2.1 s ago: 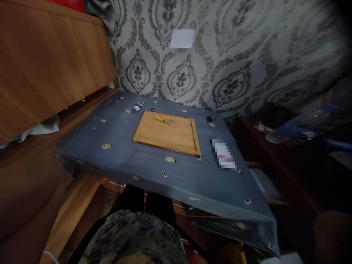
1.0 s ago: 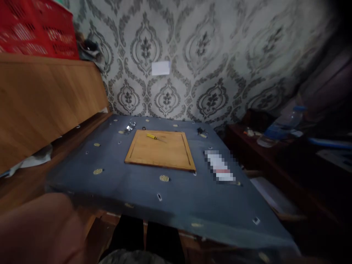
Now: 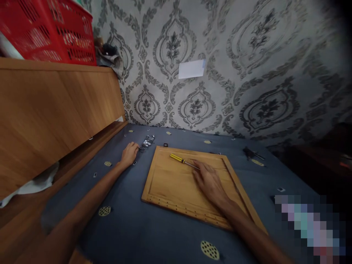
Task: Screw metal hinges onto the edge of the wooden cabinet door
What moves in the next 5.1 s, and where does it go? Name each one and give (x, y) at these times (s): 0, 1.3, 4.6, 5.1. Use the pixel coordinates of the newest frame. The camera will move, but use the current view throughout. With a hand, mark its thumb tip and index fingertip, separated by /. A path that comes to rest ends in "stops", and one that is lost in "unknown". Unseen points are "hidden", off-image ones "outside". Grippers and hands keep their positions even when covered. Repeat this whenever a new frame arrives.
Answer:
left hand: (140, 150)/(139, 147) (162, 192)/(162, 193) unknown
right hand: (195, 170)/(191, 163) (170, 207)/(164, 198) unknown

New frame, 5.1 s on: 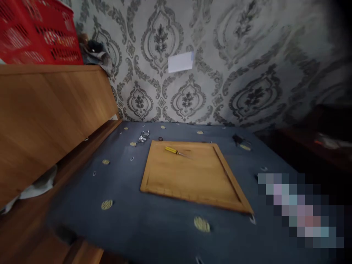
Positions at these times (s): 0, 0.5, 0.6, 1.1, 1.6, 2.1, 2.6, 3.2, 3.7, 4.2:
silver metal hinge: hidden hidden (182, 232) (153, 200) (146, 188) stops

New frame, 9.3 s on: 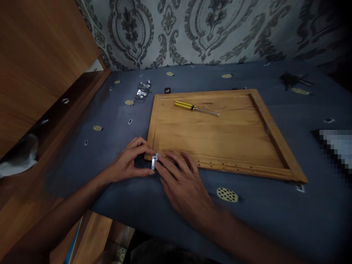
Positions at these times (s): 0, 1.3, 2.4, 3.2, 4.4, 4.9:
small metal screw: hidden hidden hidden hidden (149, 124) (155, 154)
left hand: (155, 172)/(155, 155) (148, 153)/(148, 147) (130, 107)/(127, 105) (131, 112)/(133, 113) (146, 122)/(144, 123) (156, 152)/(150, 153)

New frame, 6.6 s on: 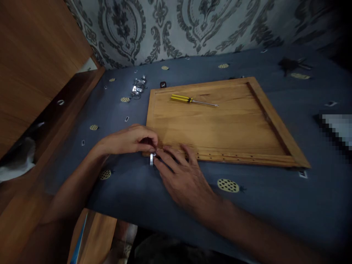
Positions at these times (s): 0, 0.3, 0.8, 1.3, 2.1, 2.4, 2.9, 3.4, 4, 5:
left hand: (156, 149)/(154, 150) (152, 145)/(151, 147) (151, 155)/(147, 154) (151, 152)/(147, 154) (153, 150)/(146, 152) (155, 148)/(151, 150) (156, 146)/(153, 149) (154, 150)/(152, 150) (152, 152)/(150, 150) (149, 148)/(152, 146)

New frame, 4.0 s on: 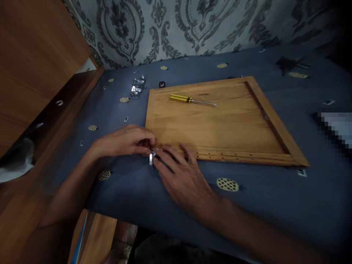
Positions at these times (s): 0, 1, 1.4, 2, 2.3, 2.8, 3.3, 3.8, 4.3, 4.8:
yellow and black screwdriver: (189, 100) (189, 100) (189, 100) (189, 100) (189, 100) (186, 98) (179, 97) (153, 121) (150, 129) (147, 134)
left hand: (151, 152)/(149, 150) (149, 147)/(152, 146) (148, 164)/(152, 146) (154, 168)/(153, 149) stops
right hand: (161, 168)/(151, 159) (161, 168)/(151, 160) (161, 168)/(151, 159) (161, 168)/(150, 160) (160, 169)/(150, 160) (188, 108)/(178, 104) (172, 99)/(175, 101) (145, 121)/(151, 124) (143, 128)/(149, 131) (137, 135)/(148, 132)

